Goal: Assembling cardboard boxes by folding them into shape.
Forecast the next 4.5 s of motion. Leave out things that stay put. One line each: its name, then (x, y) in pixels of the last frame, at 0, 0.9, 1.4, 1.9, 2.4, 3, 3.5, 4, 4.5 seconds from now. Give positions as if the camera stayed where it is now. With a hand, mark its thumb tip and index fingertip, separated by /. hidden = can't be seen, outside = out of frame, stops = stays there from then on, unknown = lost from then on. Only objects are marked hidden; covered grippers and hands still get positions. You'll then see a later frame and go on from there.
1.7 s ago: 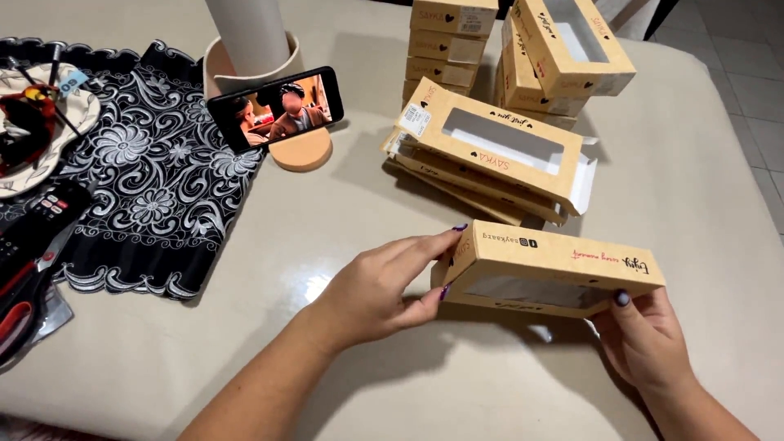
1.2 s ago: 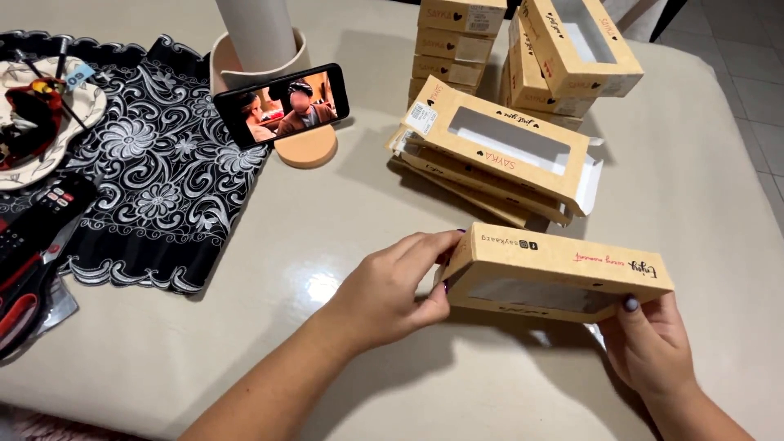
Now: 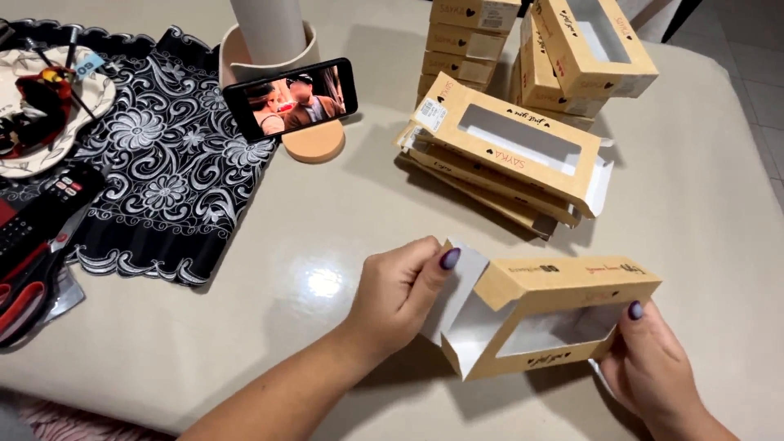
tan cardboard box with window: (554, 314) (560, 287) (554, 323) (562, 306) (560, 305) (551, 318) (546, 321) (592, 280) (579, 288)
left hand: (448, 256)/(415, 287) (463, 269)/(420, 275) (474, 322)/(458, 328) (466, 315)/(426, 315) (467, 296)/(418, 281) (445, 287)/(457, 269) (458, 291)/(480, 288) (482, 306)/(485, 300) (487, 351)/(500, 334)
right hand: (633, 309)/(605, 274) (642, 301)/(623, 270) (629, 314)/(608, 281) (642, 307)/(621, 267) (640, 300)/(610, 269) (632, 301)/(602, 274) (624, 306)/(601, 274) (680, 291)/(655, 261) (656, 289)/(624, 260)

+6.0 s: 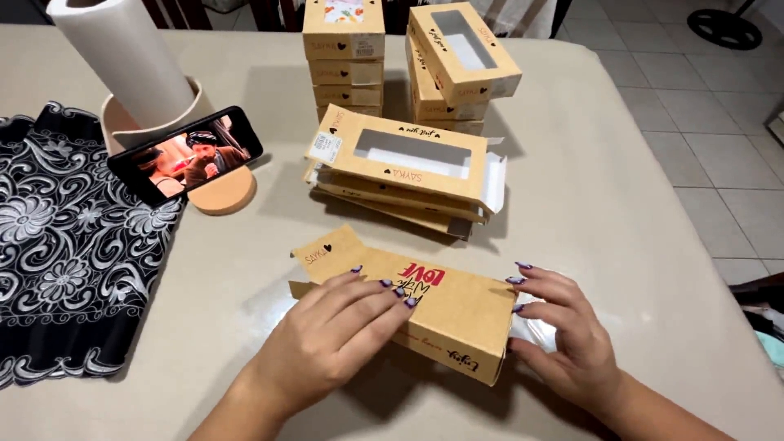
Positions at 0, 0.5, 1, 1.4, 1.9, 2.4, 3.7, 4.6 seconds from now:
tan cardboard box with window: (414, 306) (414, 310) (408, 301) (417, 303) (406, 293) (414, 302) (429, 322) (421, 305)
left hand: (382, 323)/(404, 308) (383, 321)/(402, 308) (384, 319)/(391, 291) (396, 326)/(403, 297) (380, 311)/(384, 283) (388, 317)/(393, 288) (391, 343)/(410, 316) (420, 335)/(432, 314)
right hand: (513, 342)/(522, 314) (510, 339)/(521, 331) (538, 336)/(537, 320) (546, 362)/(532, 347) (572, 368)/(532, 337) (562, 325)/(523, 327) (535, 317)/(523, 335) (531, 372)/(510, 335)

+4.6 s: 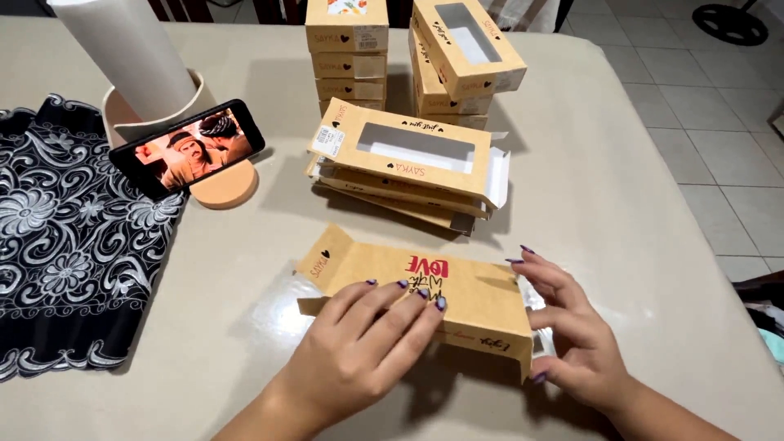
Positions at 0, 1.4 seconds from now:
tan cardboard box with window: (423, 300) (442, 339)
left hand: (422, 330)/(434, 310) (411, 343)/(417, 334)
right hand: (533, 368)/(512, 332) (538, 351)/(535, 297)

